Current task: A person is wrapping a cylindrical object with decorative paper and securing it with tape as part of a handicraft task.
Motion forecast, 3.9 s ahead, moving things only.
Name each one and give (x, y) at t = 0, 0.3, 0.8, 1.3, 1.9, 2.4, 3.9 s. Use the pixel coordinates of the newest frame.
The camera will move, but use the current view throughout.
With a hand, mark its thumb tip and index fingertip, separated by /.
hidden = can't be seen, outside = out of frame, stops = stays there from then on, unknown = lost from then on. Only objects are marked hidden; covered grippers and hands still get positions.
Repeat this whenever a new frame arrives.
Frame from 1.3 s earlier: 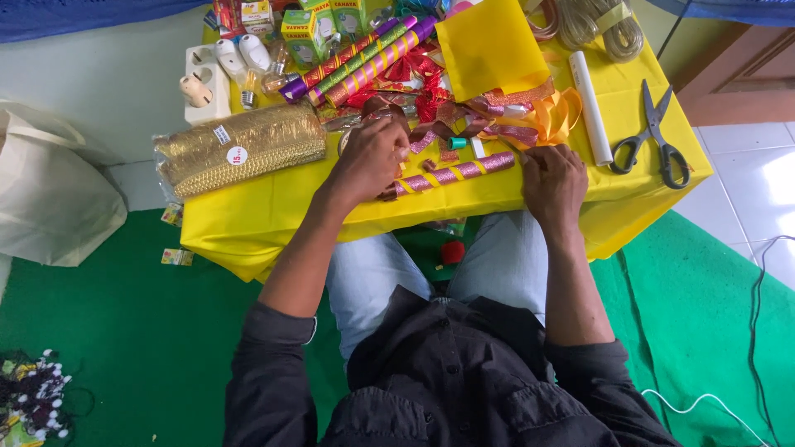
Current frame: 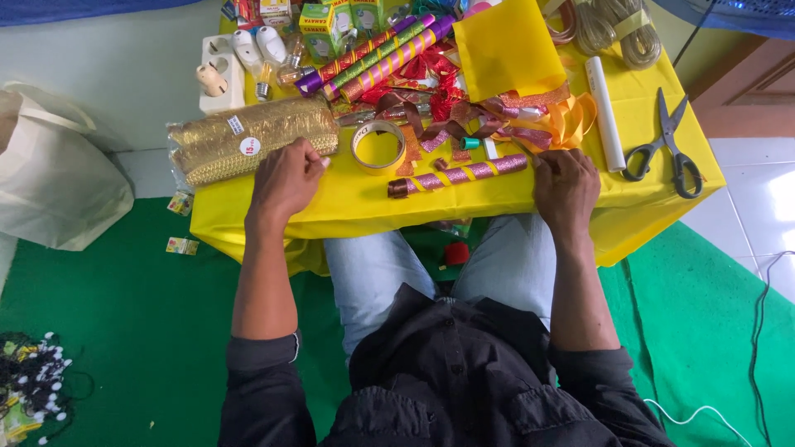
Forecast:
yellow tape roll: (378, 147) (378, 147) (378, 147) (378, 147) (378, 147) (382, 138) (442, 140)
left hand: (322, 166)/(318, 169) (314, 150)/(308, 154) (315, 145)/(302, 140) (312, 145)/(296, 132) (361, 164)/(359, 151) (372, 155)/(370, 154) (434, 174)/(427, 173)
right hand: (538, 156)/(539, 155) (537, 157)/(539, 156) (540, 155)/(539, 156) (539, 155)/(540, 155) (539, 156)/(538, 156) (540, 154)/(539, 154) (460, 154)/(457, 144)

